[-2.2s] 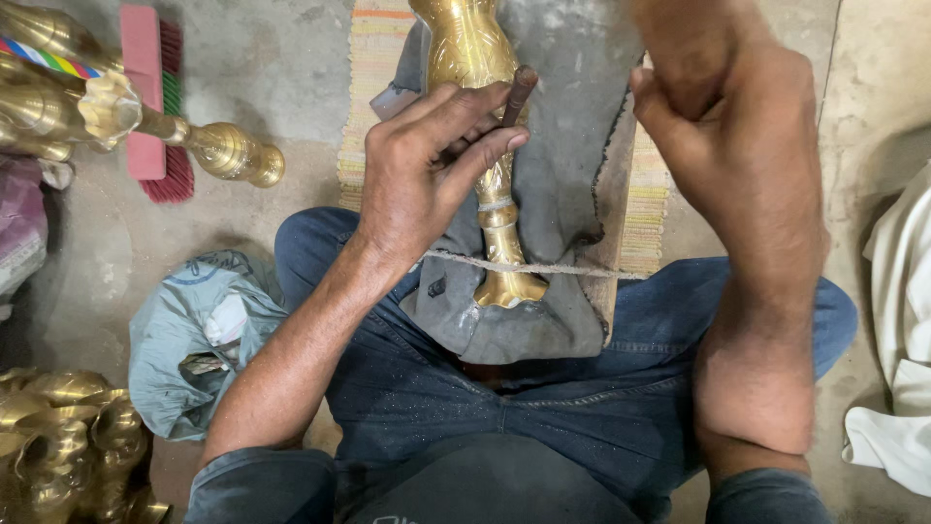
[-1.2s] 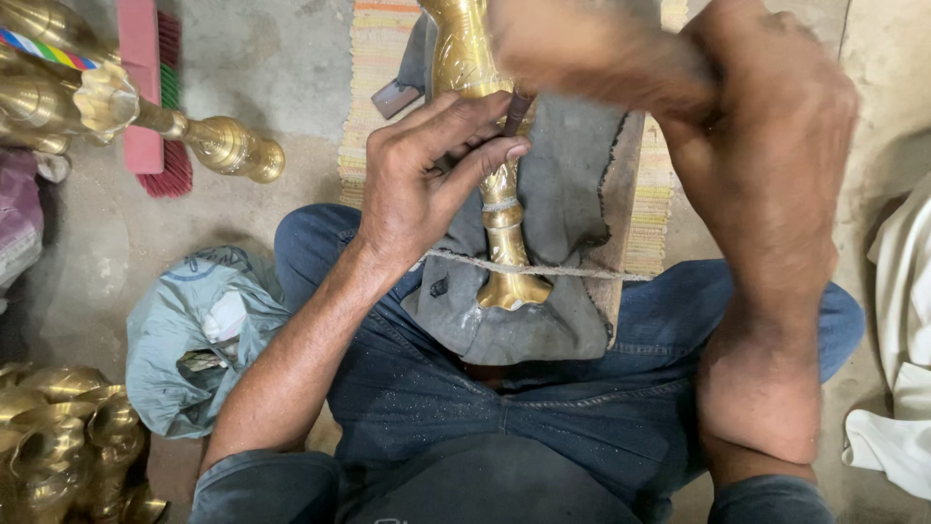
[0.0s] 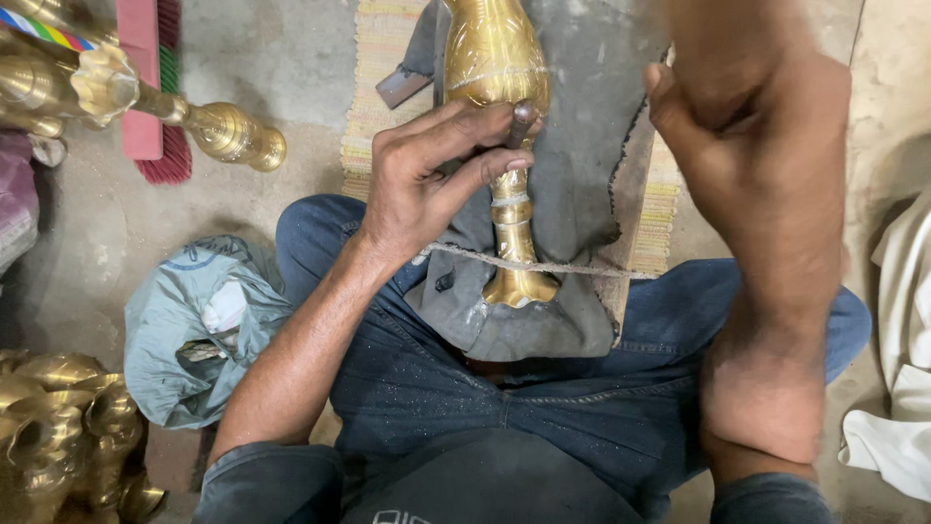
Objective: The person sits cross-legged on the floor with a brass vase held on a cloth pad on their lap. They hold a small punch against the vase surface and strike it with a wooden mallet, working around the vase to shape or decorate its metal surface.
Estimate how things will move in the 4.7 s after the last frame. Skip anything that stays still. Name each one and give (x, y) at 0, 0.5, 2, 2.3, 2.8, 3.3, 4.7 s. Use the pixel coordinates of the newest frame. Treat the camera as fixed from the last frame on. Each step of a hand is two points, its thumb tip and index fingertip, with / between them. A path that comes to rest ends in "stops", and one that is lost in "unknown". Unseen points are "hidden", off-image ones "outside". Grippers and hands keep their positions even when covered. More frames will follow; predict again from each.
engraved brass vase: (498, 84) (498, 84) (504, 76) (501, 75) (555, 109) (540, 108) (530, 112)
small metal punch: (519, 127) hidden (547, 281) (549, 287) (551, 314) (432, 184) (469, 93)
wooden mallet: (727, 51) (622, 113) outside outside outside (604, 8) (603, 40)
left hand: (518, 164)/(516, 110) (514, 177)/(513, 142) (523, 263)/(548, 230) (529, 269)/(553, 240) (556, 301)/(577, 278) (440, 193)/(439, 161) (491, 115)/(486, 72)
right hand: (656, 89)/(704, 77) (675, 107)/(715, 90) outside outside outside (558, 102)/outside (549, 112)/outside

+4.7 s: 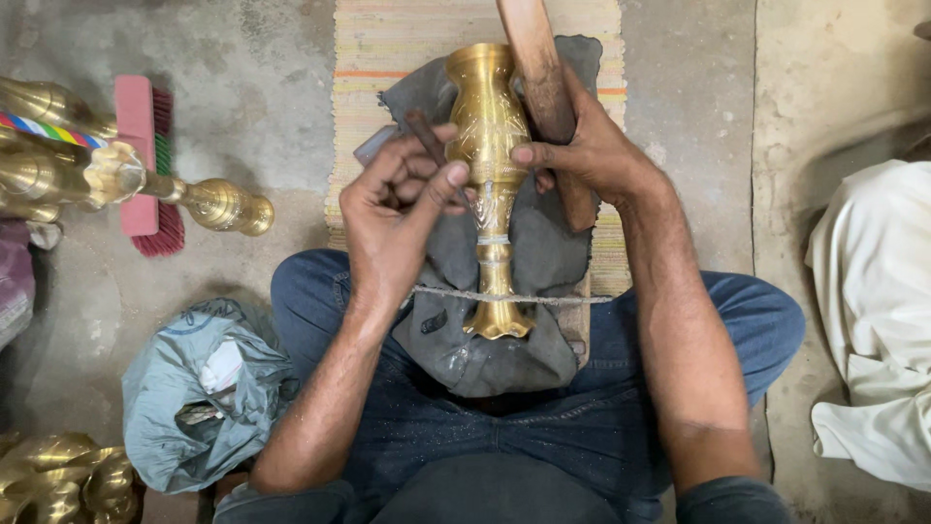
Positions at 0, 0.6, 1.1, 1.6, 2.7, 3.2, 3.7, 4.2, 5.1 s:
engraved brass vase: (492, 163) (488, 163) (480, 148) stops
small metal punch: (436, 153) (440, 152) (522, 157) (524, 158) (527, 161) (531, 158) (532, 161) (527, 167) (517, 167)
wooden mallet: (547, 99) (553, 103) (594, 102) (664, 80) (613, 123) (625, 102) (666, 87) (606, 121) (606, 110)
left hand: (457, 170)/(449, 134) (466, 177)/(457, 137) (524, 199)/(518, 158) (527, 198)/(522, 149) (529, 195)/(521, 156) (528, 198)/(522, 156) (528, 200)/(524, 160) (527, 201)/(521, 164) (519, 199)/(518, 156)
right hand: (508, 162)/(524, 52) (513, 177)/(556, 94) (606, 144)/(613, 88) (609, 115)/(648, 106) (647, 158)/(653, 117) (652, 126)/(673, 94) (629, 134)/(671, 117) (657, 154)/(671, 118) (666, 126)/(679, 91)

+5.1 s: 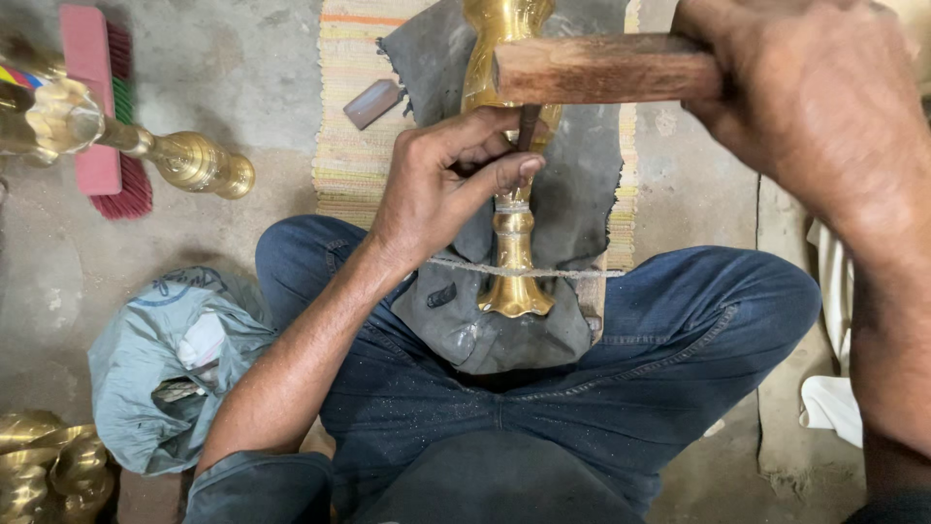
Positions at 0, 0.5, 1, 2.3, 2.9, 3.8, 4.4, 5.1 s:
engraved brass vase: (506, 116) (506, 116) (506, 116) (506, 116) (522, 138) (505, 119) (490, 98) (490, 98)
small metal punch: (527, 131) (522, 130) (514, 137) (513, 152) (377, 161) (447, 74) (518, 111) (521, 107)
wooden mallet: (626, 70) (637, 46) (693, 26) (682, 8) (531, 14) (591, 56) (592, 63) (609, 59)
left hand: (527, 166)/(528, 119) (525, 175)/(528, 126) (521, 175)/(529, 131) (526, 183)/(531, 156) (401, 170)/(394, 143) (472, 114)/(457, 65) (517, 154)/(516, 107) (520, 149)/(512, 110)
right hand: (689, 91)/(708, 51) (685, 87)/(699, 37) (668, 81)/(694, 41) (652, 66)/(680, 22) (536, 121)/(592, 27) (555, 112)/(591, 68) (603, 118)/(626, 57) (642, 126)/(661, 78)

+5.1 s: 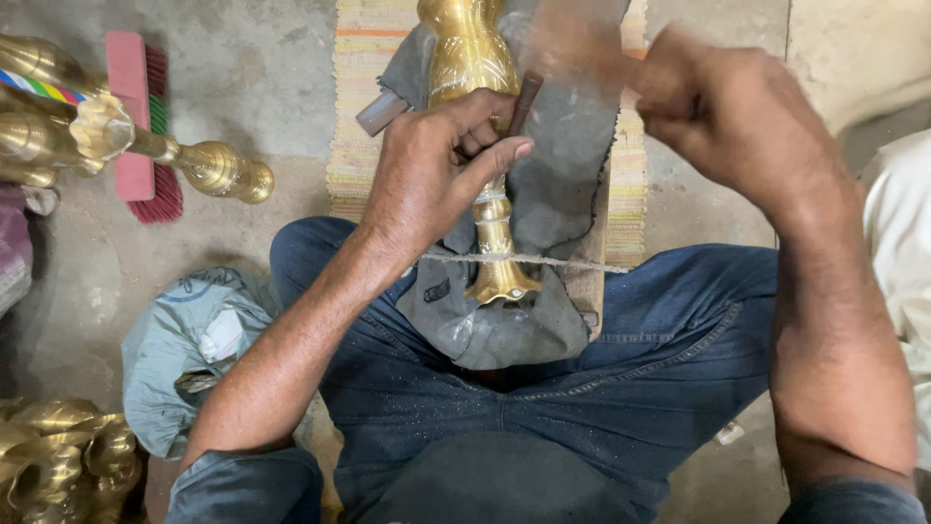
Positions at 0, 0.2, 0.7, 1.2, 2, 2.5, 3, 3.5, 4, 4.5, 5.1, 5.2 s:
engraved brass vase: (473, 84) (473, 84) (473, 84) (473, 84) (473, 84) (473, 84) (473, 84) (473, 84) (473, 84) (473, 84) (492, 128) (477, 123)
small metal punch: (522, 108) (521, 107) (515, 120) (513, 115) (507, 129) (506, 126) (506, 126) (506, 139) (497, 137) (417, 152) (403, 172) (434, 148)
wooden mallet: (611, 58) (676, 38) (616, 67) (652, 14) (600, 52) outside (627, 21) (593, 50) (578, 23) outside (564, 42) (546, 51)
left hand: (522, 150)/(515, 111) (521, 153)/(515, 105) (520, 157)/(514, 114) (518, 154)/(513, 107) (516, 159)/(516, 111) (522, 161)/(521, 118) (523, 161)/(523, 117) (515, 162)/(514, 120) (514, 168)/(514, 133) (438, 157)/(438, 137) (427, 185)/(416, 154) (454, 172)/(441, 134)
right hand: (647, 124)/(664, 75) (647, 91)/(682, 51) (666, 86)/(691, 56) (664, 76)/(687, 20) (672, 69)/(687, 26) (673, 62)/(699, 26) (688, 59)/(690, 4) (668, 49)/(672, 5) (653, 40)/(677, 1) (570, 57)/outside (523, 116)/outside (512, 122)/outside

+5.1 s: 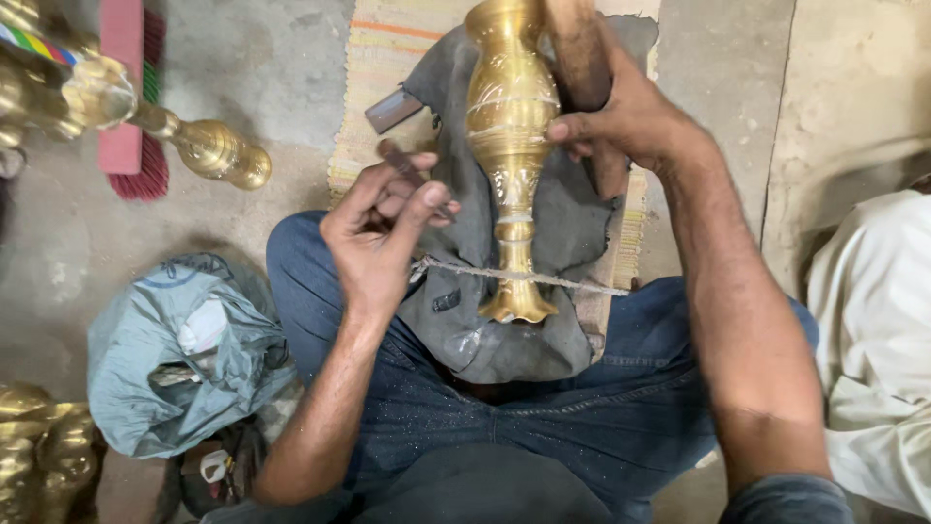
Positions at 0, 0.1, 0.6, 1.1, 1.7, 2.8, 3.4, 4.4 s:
engraved brass vase: (512, 143) (503, 136) (506, 114) stops
small metal punch: (412, 175) (447, 155) (529, 126) (526, 124) (531, 128) (527, 127) (521, 132) (521, 145)
wooden mallet: (582, 65) (562, 71) (611, 85) (678, 76) (680, 64) (674, 68) (680, 55) (607, 78)
left hand: (435, 190)/(426, 158) (464, 181)/(455, 141) (530, 167)/(524, 121) (525, 167)/(517, 127) (530, 169)/(524, 128) (524, 171)/(523, 125) (527, 171)/(524, 127) (529, 178)/(527, 133)
right hand: (537, 133)/outside (524, 137)/(541, 7) (628, 145)/(647, 79) (637, 120)/(672, 103) (653, 110)/(685, 57) (657, 111)/(688, 71) (649, 104)/(689, 87) (672, 90)/(688, 60)

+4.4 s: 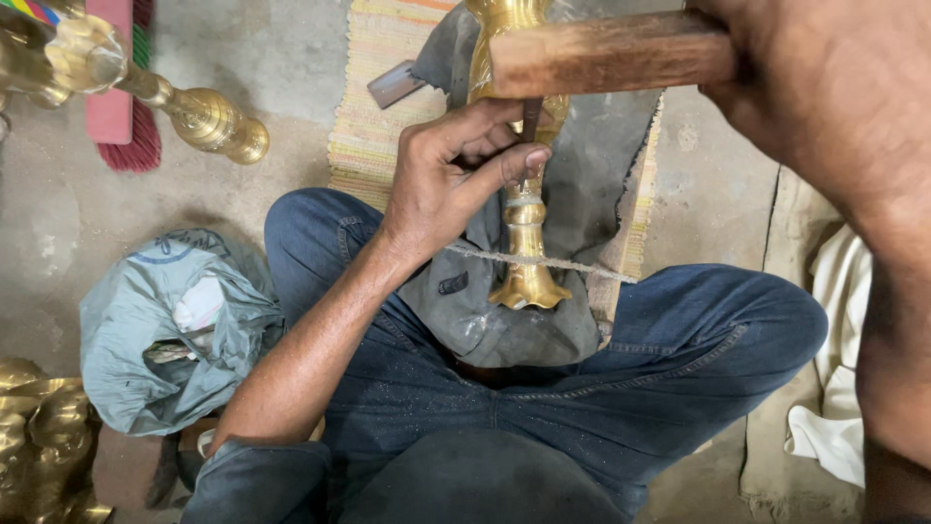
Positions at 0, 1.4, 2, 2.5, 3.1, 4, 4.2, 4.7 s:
engraved brass vase: (524, 111) (524, 111) (518, 131) (501, 112) (485, 80) stops
small metal punch: (529, 124) (525, 136) (398, 163) (437, 117) (538, 107) (533, 108) (531, 109) (528, 114)
wooden mallet: (623, 55) (654, 12) (483, 25) (553, 38) (621, 59) (631, 69) (623, 67) (684, 48)
left hand: (537, 159)/(536, 112) (533, 169)/(537, 128) (420, 172)/(407, 145) (460, 135)/(450, 99) (535, 148)/(530, 102) (532, 150)/(527, 106) (531, 153)/(527, 106) (526, 161)/(520, 115)
right hand: (690, 69)/(708, 37) (680, 62)/(698, 33) (494, 132)/outside (511, 112)/outside (635, 115)/(656, 53) (661, 112)/(693, 71) (662, 102)/(695, 70) (648, 89)/(690, 52)

